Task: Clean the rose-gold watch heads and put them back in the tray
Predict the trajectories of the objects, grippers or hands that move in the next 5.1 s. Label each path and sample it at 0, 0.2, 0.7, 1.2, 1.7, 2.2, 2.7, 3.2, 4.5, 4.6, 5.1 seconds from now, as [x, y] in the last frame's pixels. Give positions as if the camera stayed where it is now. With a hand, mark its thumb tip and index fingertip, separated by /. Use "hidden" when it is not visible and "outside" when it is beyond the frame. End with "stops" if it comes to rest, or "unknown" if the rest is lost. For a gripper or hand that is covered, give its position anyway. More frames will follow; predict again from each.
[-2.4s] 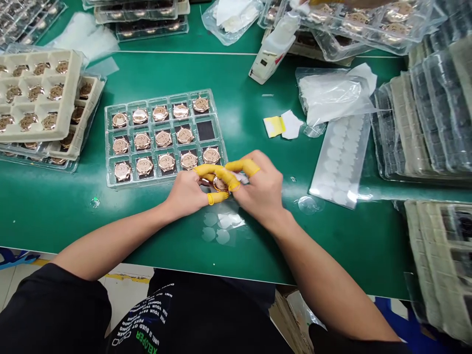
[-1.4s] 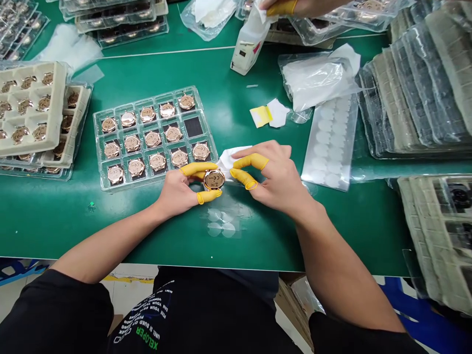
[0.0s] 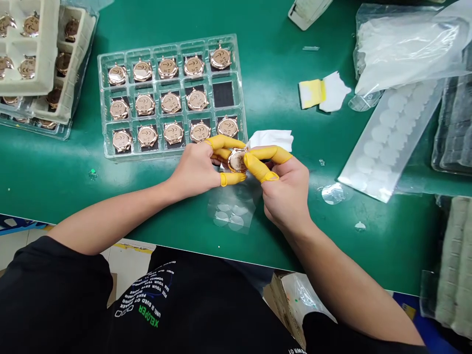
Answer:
rose-gold watch head: [237, 160] [237, 160] [239, 160] [239, 160] [239, 159] [237, 160] [236, 165] [229, 164] [220, 94] stops
rose-gold watch head: [221, 58] [221, 58] [221, 58] [221, 58] [221, 58] [221, 58] [221, 58] [221, 58] [221, 58] [216, 65] [252, 93]
small yellow pad: [312, 93] [312, 93] [312, 93] [310, 91] [319, 112] [265, 159] [249, 157] [239, 161] hidden hidden hidden
left hand: [245, 179]/[246, 149] [242, 178]/[246, 151] [240, 178]/[245, 151] [240, 179]/[245, 151] [240, 179]/[243, 149] [240, 178]/[244, 149] [236, 180]/[244, 154] [235, 179]/[244, 152] [228, 183]/[249, 186] [233, 183]/[250, 185] [245, 173]/[244, 145]
right hand: [244, 159]/[244, 155] [245, 159]/[245, 155] [313, 105]/[326, 97] [293, 106]/[328, 85] [316, 128]/[324, 115] [255, 160]/[269, 163] [259, 165]/[252, 163] [249, 159]/[243, 174] [221, 63]/[226, 57] [215, 65]/[227, 62] [230, 99]/[251, 64]

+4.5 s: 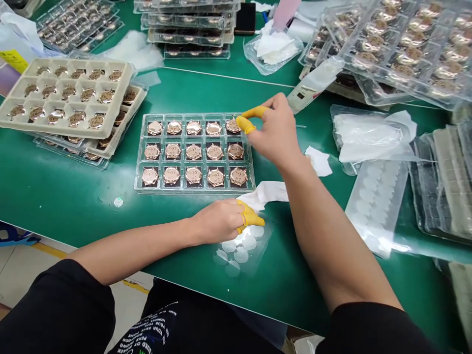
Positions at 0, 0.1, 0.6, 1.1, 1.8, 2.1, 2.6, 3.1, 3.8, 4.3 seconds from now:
rose-gold watch head: [233, 125] [232, 127] [265, 158] [252, 206] [249, 200] [250, 199] [244, 203] [245, 200] [246, 199] [254, 214]
small white cleaning cloth: [319, 161] [319, 161] [319, 161] [319, 161] [336, 158] [333, 179] [250, 196] [249, 194] [271, 194] [272, 189]
clear sheet of round protective stickers: [240, 248] [241, 246] [257, 253] stops
left hand: [239, 222]/[259, 229] [244, 223]/[260, 228] [258, 217]/[256, 192] [252, 222]/[255, 194] [251, 216]/[252, 191] [253, 217]/[253, 190] [251, 217]/[252, 193] [252, 218]/[252, 192] [251, 217]/[249, 188] [253, 225]/[261, 209]
right hand: [237, 129]/[241, 125] [232, 127]/[240, 126] [248, 161]/[263, 139] [249, 211]/[254, 192] [350, 159]/[354, 162] [326, 174]/[334, 174] [263, 202]/[255, 198] [259, 201]/[258, 201] [280, 190]/[282, 196] [269, 208]/[264, 199]

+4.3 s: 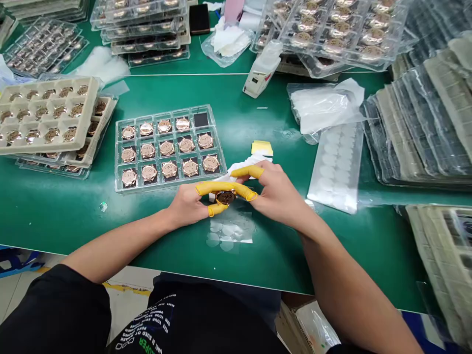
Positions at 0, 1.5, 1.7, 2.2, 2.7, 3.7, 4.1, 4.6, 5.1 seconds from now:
rose-gold watch head: [225, 196] [220, 186] stops
small yellow pad: [262, 148] [262, 148] [262, 148] [262, 148] [262, 148] [262, 148] [262, 148] [262, 148] [269, 156]
long white folded wipe: [254, 161] [254, 161] [254, 161] [254, 161] [254, 161] [254, 161] [254, 161] [266, 188] [276, 179]
left hand: [225, 206]/[230, 190] [227, 203]/[224, 176] stops
right hand: [239, 188]/[233, 181] [227, 190]/[228, 188] [227, 188]/[227, 187] [225, 186]/[228, 188] [223, 185]/[228, 187] [226, 185]/[229, 187] [240, 171]/[244, 175] [280, 188]/[280, 182] [267, 160]/[263, 157]

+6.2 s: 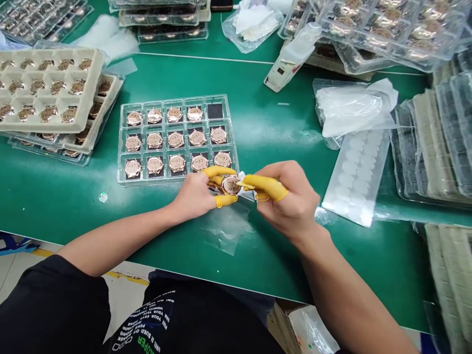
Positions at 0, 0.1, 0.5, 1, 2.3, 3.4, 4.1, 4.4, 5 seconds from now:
rose-gold watch head: [231, 185] [231, 185] [231, 186] [230, 186] hidden [213, 110] [213, 110] [213, 110] [215, 114]
rose-gold watch head: [195, 114] [195, 114] [195, 114] [195, 114] [194, 116] [246, 188] stops
small yellow pad: [247, 184] [246, 188] [246, 195] [275, 154] stops
left hand: [237, 202]/[236, 175] [238, 203]/[237, 175] [237, 203]/[236, 177] [236, 203]/[240, 179] [236, 200]/[239, 183] [241, 193]/[242, 187] [243, 210]/[237, 174] [243, 209]/[243, 196] [246, 216]/[246, 204]
right hand: [262, 182]/[242, 181] [260, 188]/[239, 187] [258, 194]/[243, 198] [237, 192]/[234, 173] [195, 118]/[197, 114] [236, 199]/[251, 177] [242, 189]/[245, 173] [242, 187]/[242, 178] [212, 121]/[212, 103]

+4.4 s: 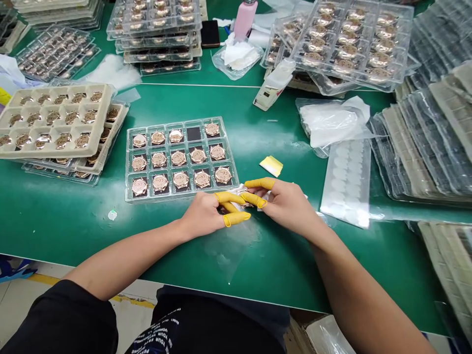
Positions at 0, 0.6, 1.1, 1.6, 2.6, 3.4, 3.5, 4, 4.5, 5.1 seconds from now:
rose-gold watch head: [212, 129] [213, 132] [213, 130] [214, 131] [244, 194] [236, 195] stops
left hand: [249, 218]/[247, 206] [252, 226]/[251, 214] [250, 222]/[250, 214] [248, 220]/[249, 213] [242, 207]/[241, 200] [235, 204]/[232, 205] stops
right hand: [245, 197]/[244, 189] [211, 138]/[210, 122] [213, 138]/[212, 119] [209, 133]/[218, 125] [237, 201]/[247, 181] [243, 198]/[257, 178] [242, 197]/[257, 177] [245, 197]/[261, 182] [243, 196]/[256, 181] [243, 199]/[251, 184]

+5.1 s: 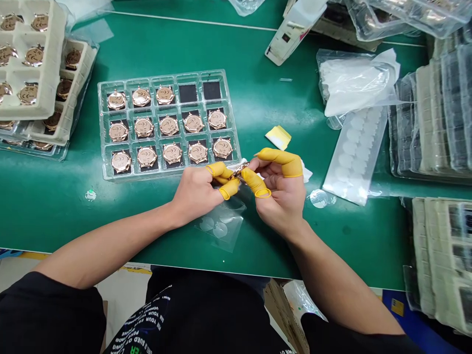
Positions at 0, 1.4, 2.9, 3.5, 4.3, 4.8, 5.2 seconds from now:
rose-gold watch head: [239, 171] [243, 170] [210, 90] stops
rose-gold watch head: [245, 174] [245, 174] [245, 174] [245, 174] [242, 174] [255, 178] [254, 178]
clear sheet of round protective stickers: [221, 225] [221, 225] [221, 225] [247, 207] [237, 210] [241, 205] [230, 230]
left hand: [234, 182]/[230, 185] [237, 182]/[235, 178] [241, 185]/[245, 178] [245, 200]/[241, 200] [246, 206]/[242, 207] [244, 200]/[242, 203] [249, 207]/[244, 165]
right hand: [246, 176]/[258, 157] [258, 163]/[261, 139] [212, 85]/[210, 81] [250, 64]/[253, 73] [247, 181]/[242, 163] [252, 187]/[255, 176] [260, 185]/[263, 144]

